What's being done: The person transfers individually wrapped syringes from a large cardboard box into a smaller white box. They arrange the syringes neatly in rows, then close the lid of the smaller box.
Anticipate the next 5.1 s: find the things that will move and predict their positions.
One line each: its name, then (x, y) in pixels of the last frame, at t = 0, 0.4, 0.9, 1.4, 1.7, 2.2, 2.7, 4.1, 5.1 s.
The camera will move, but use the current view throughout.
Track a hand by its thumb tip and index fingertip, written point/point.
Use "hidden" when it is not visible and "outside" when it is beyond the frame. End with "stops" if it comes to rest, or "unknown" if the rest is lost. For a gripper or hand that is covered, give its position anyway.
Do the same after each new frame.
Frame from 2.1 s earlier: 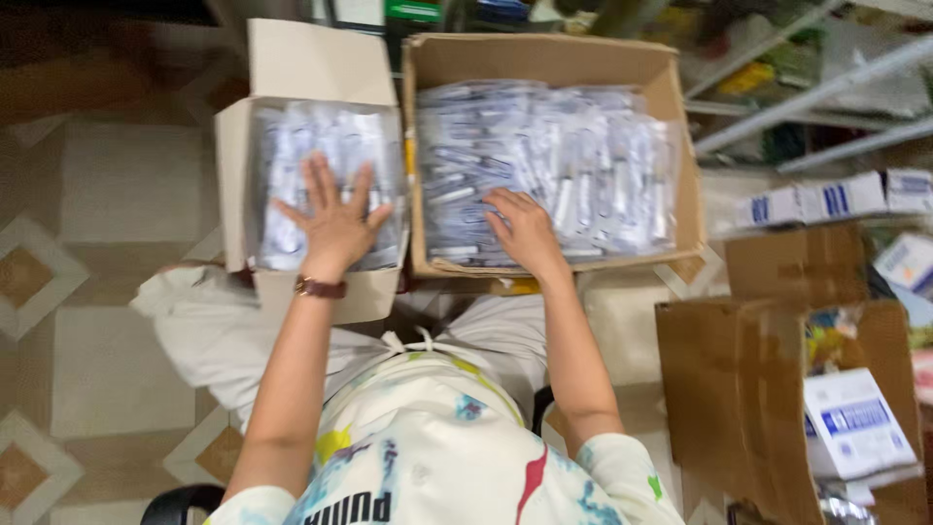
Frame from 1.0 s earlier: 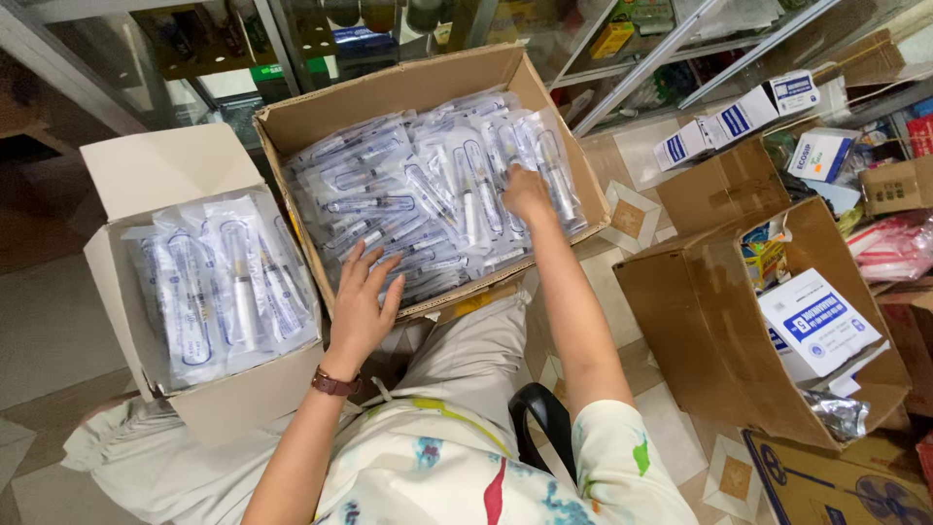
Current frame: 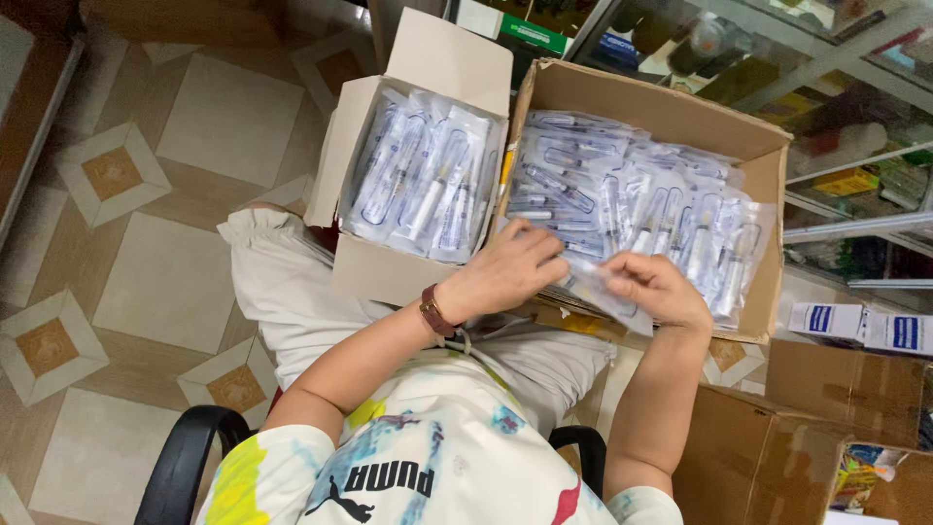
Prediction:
wrapped syringe: (590, 284) (406, 123) (404, 153) (411, 152) (408, 151) (413, 155) (418, 151) (419, 170) (419, 170)
wrapped syringe: hidden hidden hidden hidden (651, 217) (651, 217) (651, 217) (675, 222) (620, 203)
left hand: (548, 274)/(554, 269) (413, 173)/(398, 162) (406, 212)/(396, 184) (412, 210)/(400, 182) (414, 210)/(401, 181) (414, 206)/(402, 180) (417, 215)/(410, 181) (564, 264)/(571, 246) (563, 246)/(564, 211)
right hand: (608, 284)/(599, 275) (586, 229)/(577, 225) (582, 232)/(578, 227) (451, 224)/(444, 209) (441, 229)/(445, 212) (441, 218)/(443, 235) (462, 221)/(467, 234) (644, 229)/(665, 221) (589, 237)/(600, 209)

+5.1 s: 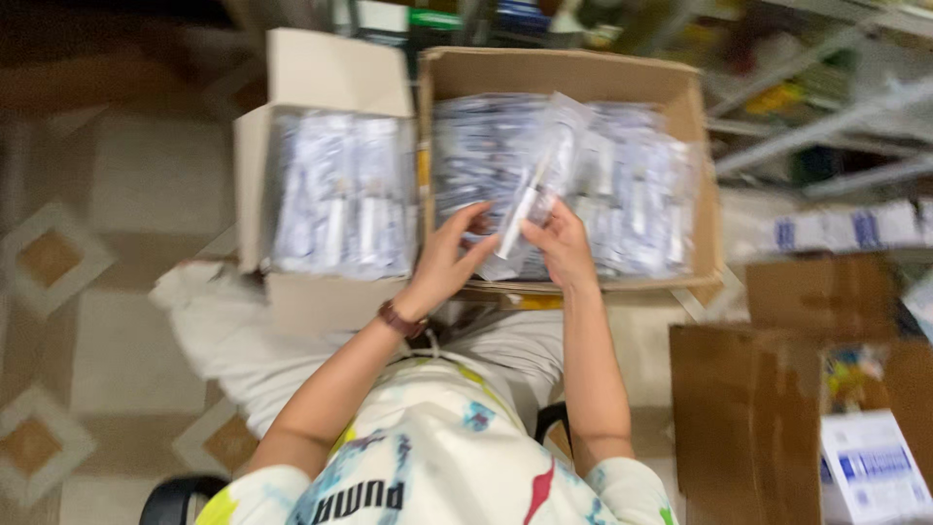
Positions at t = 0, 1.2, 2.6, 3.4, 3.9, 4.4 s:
wrapped syringe: (536, 190) (279, 189) stops
wrapped syringe: hidden (581, 203) (581, 203) (592, 182) (579, 170) (450, 257)
left hand: (495, 242)/(489, 207) (308, 228)/(301, 190) (434, 231)/(425, 182) (502, 258)/(505, 236) (508, 250)/(512, 223) (445, 249)/(456, 233)
right hand: (523, 225)/(528, 194) (469, 239)/(460, 229) (483, 229)/(479, 216) (566, 214)/(600, 168) (557, 197)/(585, 169) (470, 228)/(441, 211)

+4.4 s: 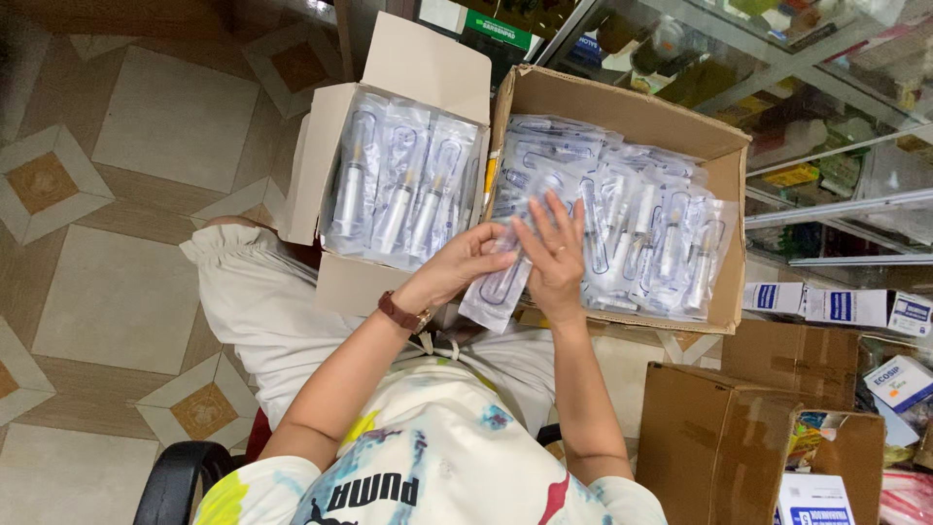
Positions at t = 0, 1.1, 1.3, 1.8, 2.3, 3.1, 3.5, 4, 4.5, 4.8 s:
wrapped syringe: (513, 262) (428, 180) (430, 179) (425, 184) (425, 184) (425, 184) (425, 184) (425, 184) hidden hidden
wrapped syringe: hidden (593, 214) (593, 214) (593, 214) (593, 214) (589, 210) (589, 220) (564, 232) (445, 163) (441, 175)
left hand: (508, 254)/(518, 240) (448, 219)/(450, 163) (459, 208)/(461, 157) (470, 198)/(471, 151) (503, 212)/(507, 178) (533, 255)/(541, 238) (533, 253)/(541, 237) (546, 244)/(547, 221) (448, 197)/(420, 149) (436, 194)/(415, 152)
right hand: (535, 238)/(516, 217) (539, 224)/(538, 207) (539, 225)/(538, 207) (535, 226)/(535, 209) (618, 214)/(622, 199) (579, 237)/(599, 237) (584, 237)/(588, 237) (570, 248)/(574, 248) (541, 235)/(542, 227) (529, 238)/(530, 228)

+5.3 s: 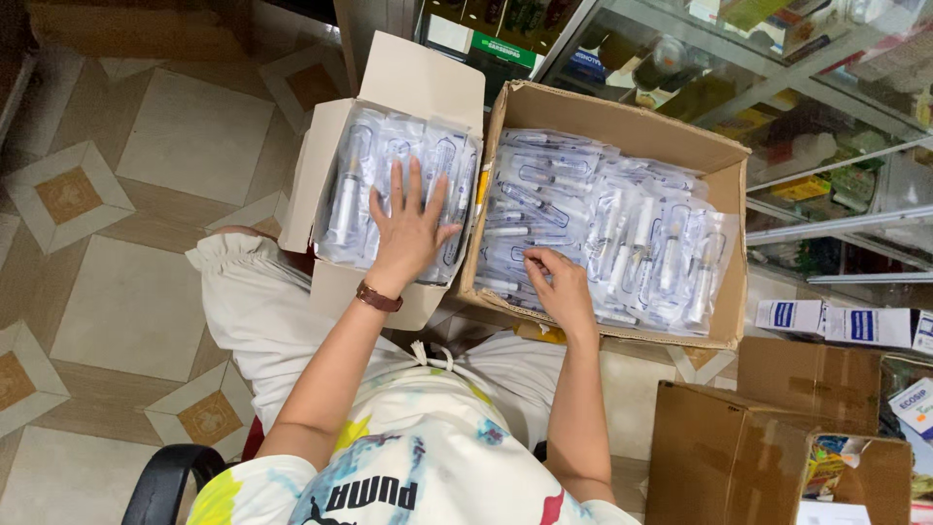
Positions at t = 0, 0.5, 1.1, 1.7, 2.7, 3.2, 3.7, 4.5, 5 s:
wrapped syringe: hidden hidden (647, 236) (647, 234) (576, 234) (438, 179) (440, 193) stops
left hand: (454, 228)/(444, 178) (463, 228)/(450, 179) (558, 274)/(568, 252) (551, 278)/(557, 260) (546, 262)/(540, 214) (429, 214)/(411, 169) (410, 208)/(393, 167) (433, 210)/(426, 168) (459, 205)/(458, 167)
right hand: (527, 262)/(528, 251) (527, 263)/(526, 251) (616, 233)/(618, 223) (597, 229)/(631, 227) (577, 240)/(566, 222) (529, 244)/(530, 232) (514, 251)/(517, 236) (511, 254)/(513, 238) (508, 257)/(511, 242)

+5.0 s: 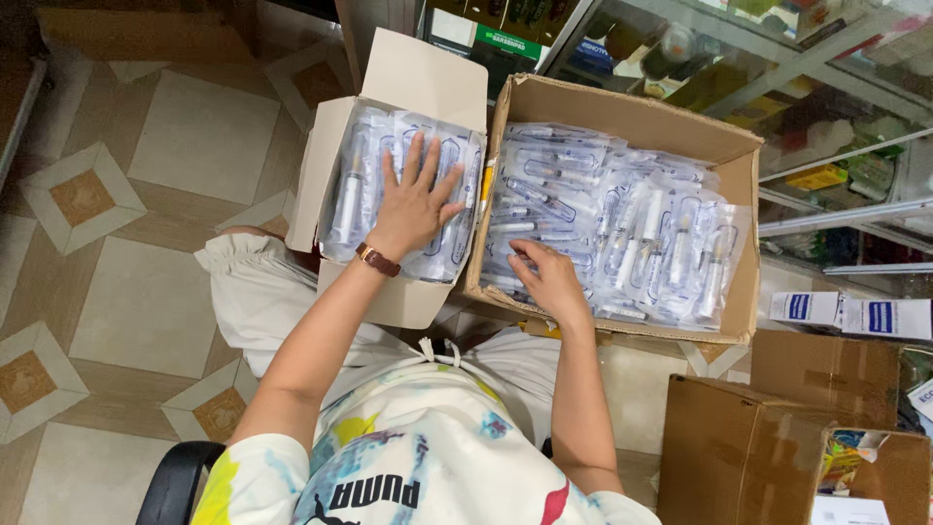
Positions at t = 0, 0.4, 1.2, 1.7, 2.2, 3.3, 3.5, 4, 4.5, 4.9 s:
wrapped syringe: hidden hidden (684, 244) (683, 238) (679, 242) (510, 287) (499, 269) (367, 181) stops
left hand: (460, 205)/(459, 166) (446, 196)/(453, 151) (546, 271)/(555, 249) (546, 274)/(553, 254) (545, 274)/(552, 256) (523, 271)/(536, 251) (504, 268)/(507, 227) (379, 189)/(356, 148) (435, 222)/(417, 169) (428, 220)/(427, 177)
right hand: (511, 258)/(514, 242) (509, 258)/(512, 242) (586, 245)/(593, 228) (647, 254)/(659, 257) (636, 258)/(662, 235) (553, 276)/(547, 265) (577, 261)/(575, 245) (560, 259)/(556, 245) (553, 259)/(548, 244) (550, 261)/(548, 249)

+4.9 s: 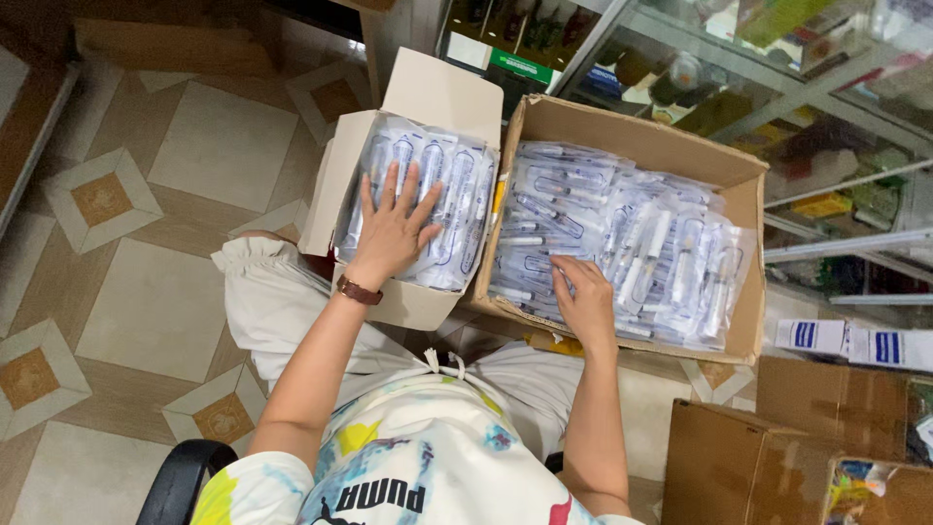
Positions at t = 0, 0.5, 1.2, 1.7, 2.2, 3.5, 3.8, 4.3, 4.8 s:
wrapped syringe: (653, 255) (653, 255) (655, 243) (652, 244) (634, 211) (356, 177) (361, 179) stops
left hand: (438, 228)/(439, 186) (488, 218)/(497, 195) (559, 290)/(564, 273) (557, 290)/(562, 273) (562, 280)/(571, 253) (374, 209)/(365, 171) (368, 211)/(373, 173) (385, 167)/(385, 129) (383, 163)/(385, 133)
right hand: (555, 271)/(553, 259) (549, 266)/(549, 253) (628, 248)/(670, 232) (636, 256)/(664, 242) (626, 255)/(651, 229) (484, 268)/(492, 237) (482, 269)/(490, 239) (481, 268)/(487, 241) (476, 269)/(482, 242)

